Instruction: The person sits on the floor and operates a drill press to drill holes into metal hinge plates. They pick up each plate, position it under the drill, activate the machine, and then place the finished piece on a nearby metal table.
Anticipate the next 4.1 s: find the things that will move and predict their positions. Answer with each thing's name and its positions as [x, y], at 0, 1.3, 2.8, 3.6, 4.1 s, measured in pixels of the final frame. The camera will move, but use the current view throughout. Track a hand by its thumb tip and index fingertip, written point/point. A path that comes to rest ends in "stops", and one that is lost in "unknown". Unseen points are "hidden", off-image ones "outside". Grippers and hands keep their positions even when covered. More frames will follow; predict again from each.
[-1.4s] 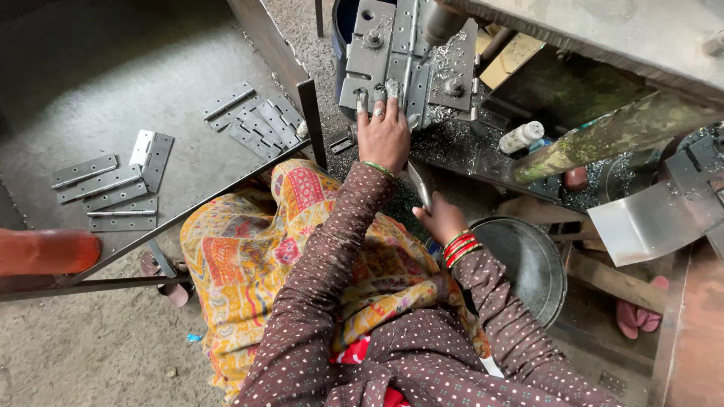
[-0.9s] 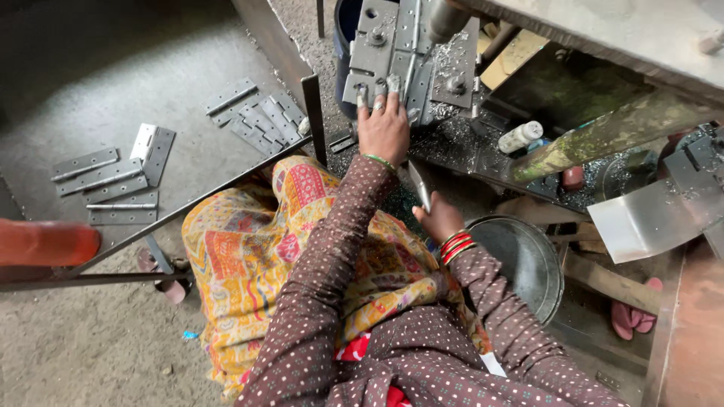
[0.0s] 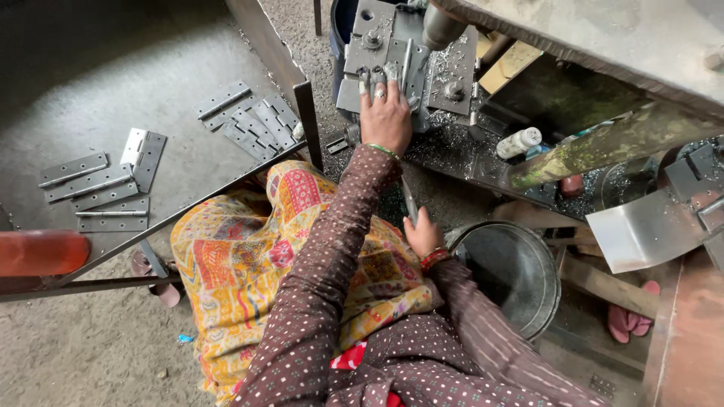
metal drill press lever handle: [409, 203] [411, 214] [412, 208] [419, 193] [420, 190]
steel hinge: [406, 68] [416, 49] [423, 47] [408, 123] [388, 82]
left hand: [399, 102]/[396, 86] [365, 140]/[389, 134] [395, 84]/[396, 85] [406, 134]/[406, 126] [398, 113]/[371, 82]

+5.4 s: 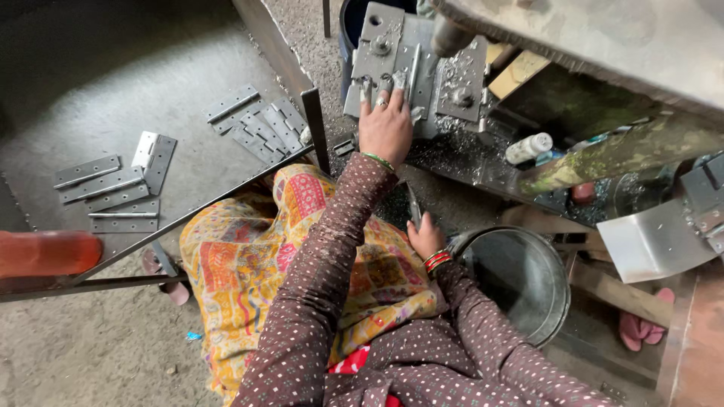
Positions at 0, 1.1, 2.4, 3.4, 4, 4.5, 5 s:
steel hinge: [413, 75] [424, 52] [416, 43] [416, 43] [416, 43] [416, 43] hidden
steel hinge: [286, 122] [286, 122] [288, 118] [348, 117] [407, 100] [409, 101] [410, 77]
left hand: [401, 119]/[399, 106] [409, 93]/[413, 80] [283, 117]/[270, 100] [356, 143]/[355, 135] [396, 143]/[396, 122] [396, 140]/[397, 123] [396, 126]/[396, 110]
right hand: [404, 222]/[418, 215] [409, 228]/[424, 223] [425, 226]/[437, 228] [418, 223]/[432, 222] [415, 221]/[434, 218] [413, 225]/[427, 219] [405, 224]/[420, 219]

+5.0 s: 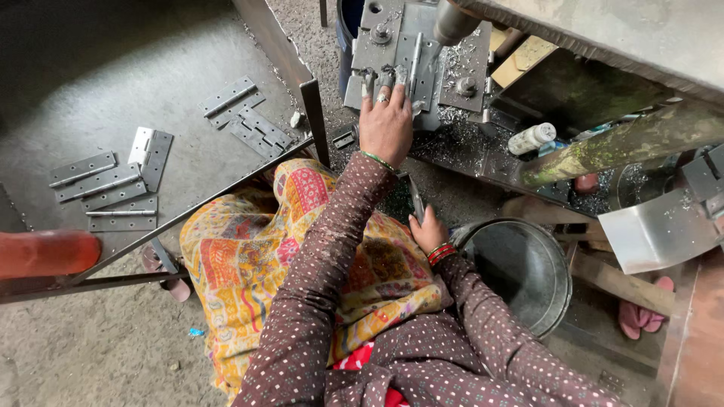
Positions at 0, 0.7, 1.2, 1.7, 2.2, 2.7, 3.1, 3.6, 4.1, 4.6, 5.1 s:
metal drill press lever handle: [415, 201] [421, 204] [417, 205] [415, 212] [432, 200] [432, 200] [432, 200] [432, 200] [425, 197] [424, 196] [414, 207]
steel hinge: [415, 68] [420, 56] [416, 44] [422, 49] [418, 74] [422, 139] [401, 74] [410, 95] [414, 93] [413, 79] [410, 73]
left hand: [400, 118]/[399, 102] [407, 99]/[408, 84] [407, 81]/[405, 81] [407, 83]/[406, 81] [404, 124]/[406, 116] [402, 139]/[398, 127] [418, 85]/[406, 71] [408, 135]/[398, 110] [405, 127]/[402, 112] [404, 116]/[400, 103] [402, 112]/[401, 97]
right hand: [408, 218]/[422, 213] [415, 222]/[429, 220] [411, 220]/[422, 221] [409, 222]/[422, 218] [440, 198]/[455, 189] [449, 199]/[461, 190] [446, 200]/[456, 193] [443, 199]/[452, 193] [420, 216]/[439, 204] [420, 220]/[439, 210] [412, 223]/[431, 209]

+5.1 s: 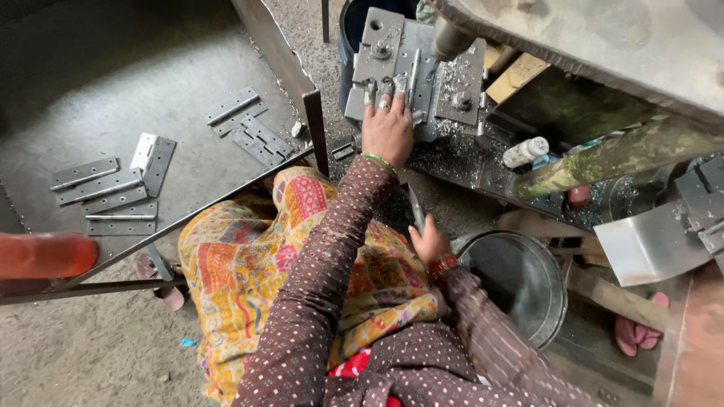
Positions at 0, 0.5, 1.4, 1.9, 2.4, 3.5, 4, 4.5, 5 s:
metal drill press lever handle: [415, 209] [416, 207] [432, 214] [416, 213] [418, 210] [422, 206] stops
steel hinge: [413, 77] [424, 58] [418, 48] stops
steel hinge: [154, 162] [154, 162] [154, 162] [162, 164] [217, 158] [217, 170] [217, 170] [390, 126] [412, 102]
left hand: [405, 115]/[405, 100] [412, 104]/[411, 92] [299, 120]/[291, 96] [175, 169]/[168, 158] [224, 164]/[213, 146] [218, 144]/[178, 119] [228, 166]/[227, 158] [402, 157]/[410, 135] [398, 137]/[398, 120]
right hand: [413, 226]/[431, 213] [409, 222]/[424, 216] [428, 225]/[441, 224] [424, 230]/[435, 231] [426, 230]/[436, 230] [428, 225]/[438, 226] [420, 224]/[432, 223] stops

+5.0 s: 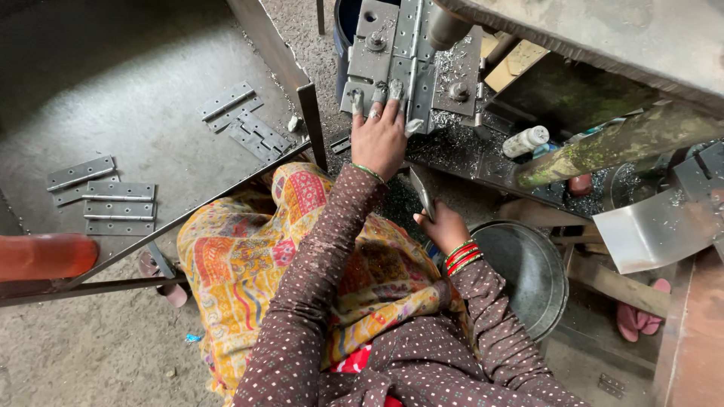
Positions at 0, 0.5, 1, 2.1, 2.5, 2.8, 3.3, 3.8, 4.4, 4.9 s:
metal drill press lever handle: [422, 193] [417, 201] [412, 205] [410, 206] [418, 189] [419, 191] [420, 190] [420, 196] [419, 193] [417, 204]
steel hinge: [411, 90] [407, 89] [412, 71] [416, 40] [408, 105] [414, 137] [393, 88] [408, 89] stops
left hand: [397, 127]/[396, 110] [394, 124]/[394, 110] [397, 112]/[397, 102] [399, 86]/[400, 81] [398, 152]/[399, 134] [398, 143]/[398, 134] [389, 107]/[369, 80] [402, 126]/[400, 111] stops
right hand: [417, 217]/[431, 211] [412, 218]/[426, 214] [407, 219]/[419, 217] [402, 217]/[415, 215] [427, 201]/[440, 197] [426, 204]/[438, 196] [424, 204]/[438, 199] [415, 210]/[434, 200] [416, 216]/[434, 211] [413, 221]/[427, 215]

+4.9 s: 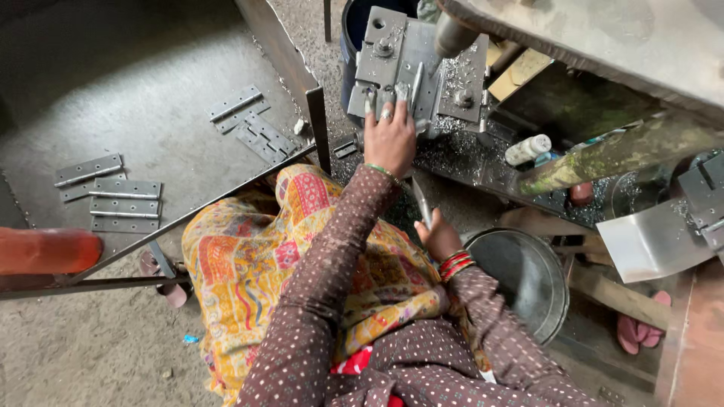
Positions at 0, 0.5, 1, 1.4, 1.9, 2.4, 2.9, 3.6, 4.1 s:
metal drill press lever handle: [422, 203] [415, 206] [415, 204] [419, 209] [441, 206] [452, 209] [452, 207] [450, 201] [437, 198]
steel hinge: [415, 88] [415, 73] [424, 52] [420, 48] [439, 54] stops
steel hinge: [126, 190] [126, 190] [126, 190] [126, 190] [122, 200] [120, 208] [146, 170] [166, 190] [394, 122]
left hand: [407, 122]/[403, 111] [404, 115]/[403, 104] [412, 102]/[411, 96] [410, 85]/[409, 79] [350, 108]/[350, 78] [146, 198]/[99, 193] [189, 158]/[177, 143] [190, 163]/[184, 155] [372, 108]/[361, 101]
right hand: [417, 220]/[432, 215] [411, 219]/[423, 216] [406, 220]/[416, 218] [413, 225]/[426, 222] [426, 227]/[436, 226] [442, 230]/[452, 231] [442, 228]/[452, 230] [440, 223]/[452, 223] [431, 219]/[445, 218]

